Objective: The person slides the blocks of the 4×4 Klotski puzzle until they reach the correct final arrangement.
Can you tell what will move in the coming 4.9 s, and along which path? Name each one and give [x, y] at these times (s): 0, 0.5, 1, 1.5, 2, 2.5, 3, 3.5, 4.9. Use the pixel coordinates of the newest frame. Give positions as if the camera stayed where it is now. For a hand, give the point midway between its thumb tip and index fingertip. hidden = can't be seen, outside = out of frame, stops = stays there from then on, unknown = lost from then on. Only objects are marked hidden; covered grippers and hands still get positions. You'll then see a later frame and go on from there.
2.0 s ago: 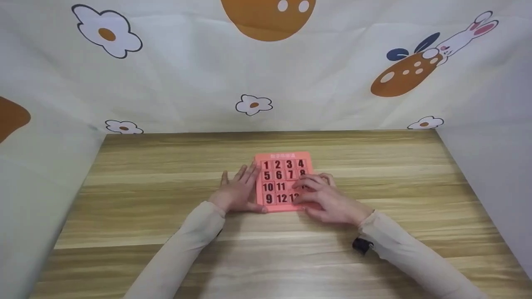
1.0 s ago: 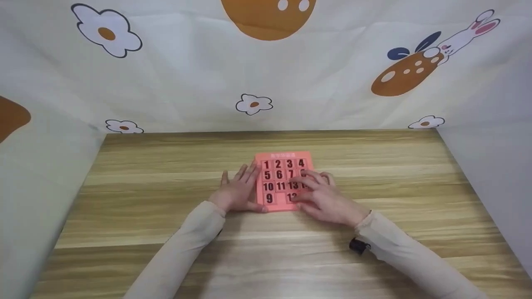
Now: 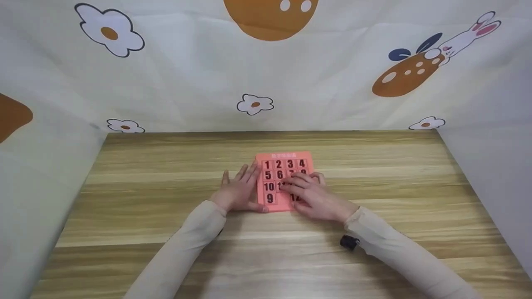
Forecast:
pink number 9 tile: [270, 199] [270, 199] [270, 199] [270, 199] [270, 199] [270, 199] [270, 199] [270, 198] [269, 186]
pink number 10 tile: [269, 187] [269, 187] [269, 187] [269, 187] [278, 186] [271, 187] [278, 186] stops
pink number 11 tile: [282, 186] [282, 186] [282, 191] [283, 198] stops
right hand: [282, 198] [293, 191] [284, 201] [269, 199] [275, 196] [274, 195] [275, 194] [276, 204] [311, 199]

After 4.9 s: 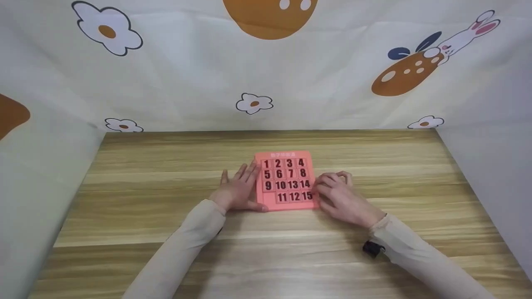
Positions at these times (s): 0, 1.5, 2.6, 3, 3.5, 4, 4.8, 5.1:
right hand: [311, 199] [311, 203] [310, 201] [308, 202] [309, 201] [309, 202] [303, 203] [302, 206]

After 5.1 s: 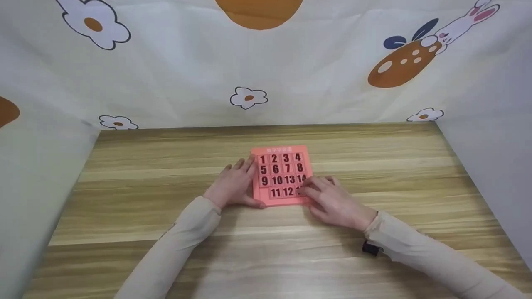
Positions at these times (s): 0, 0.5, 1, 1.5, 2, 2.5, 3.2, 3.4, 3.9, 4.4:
pink number 13 tile: [290, 179] [290, 179] [290, 179] [290, 179] [290, 179] [290, 179] [290, 179] [290, 179] [302, 180] [291, 181]
pink number 14 tile: [302, 179] [302, 179] [302, 179] [302, 179] [302, 179] [302, 179] [304, 191] stops
right hand: [299, 201] [295, 202] [287, 206] [289, 204] [284, 204] [299, 198] [307, 199] [298, 192] [303, 190] [306, 198]

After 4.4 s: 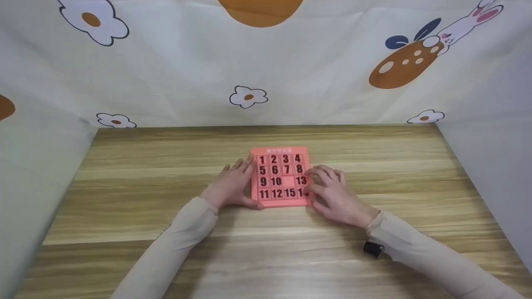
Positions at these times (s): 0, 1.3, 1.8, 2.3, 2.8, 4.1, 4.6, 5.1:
pink number 10 tile: [276, 181] [276, 181] [276, 181] [276, 181] [276, 181] [276, 182] [278, 193] [277, 193]
pink number 14 tile: [303, 192] [301, 181] [301, 180] [301, 180] [301, 180] hidden hidden hidden
right hand: [305, 199] [302, 194] [303, 202] [294, 190] [290, 204] [277, 192] [274, 196] [267, 192]

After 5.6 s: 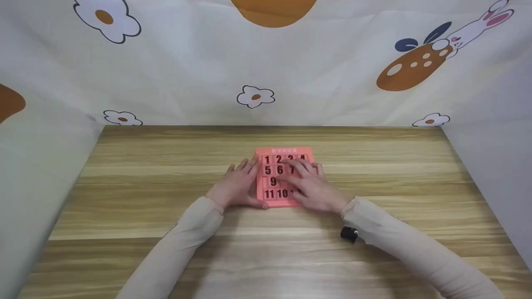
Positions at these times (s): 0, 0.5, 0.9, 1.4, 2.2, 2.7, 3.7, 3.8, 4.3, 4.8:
pink number 9 tile: [274, 182] [269, 182] [269, 182] [269, 182] [269, 182] [270, 194] stops
pink number 10 tile: [283, 194] [283, 194] [283, 194] [281, 181] [281, 181] [281, 181] [269, 182] stops
pink number 12 tile: [293, 192] [293, 192] [293, 192] [293, 192] [293, 192] [293, 192] [293, 192] [293, 188] [292, 178] [304, 178]
right hand: [280, 187] [282, 196] [283, 194] [280, 196] [270, 196] [281, 193] [295, 199] [298, 200] [302, 193] [312, 199]

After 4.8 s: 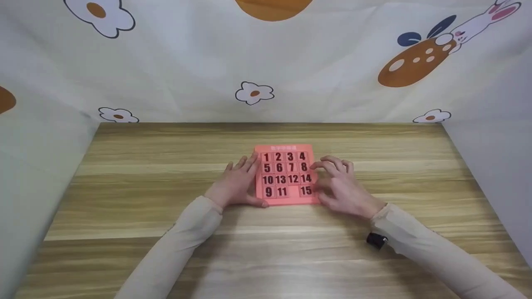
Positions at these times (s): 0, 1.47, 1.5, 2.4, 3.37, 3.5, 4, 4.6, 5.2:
pink number 11 tile: [283, 192] [283, 192] [283, 192] [283, 192] [281, 183] stops
pink number 13 tile: [281, 179] [281, 179] [281, 179] [285, 179] [294, 178] stops
pink number 15 tile: [306, 190] [306, 190] [306, 190] [306, 190] [306, 190] [306, 190] [284, 190] stops
right hand: [312, 196] [300, 200] [300, 201] [286, 189] [288, 196] [288, 191] [293, 201] [296, 192] [295, 189]

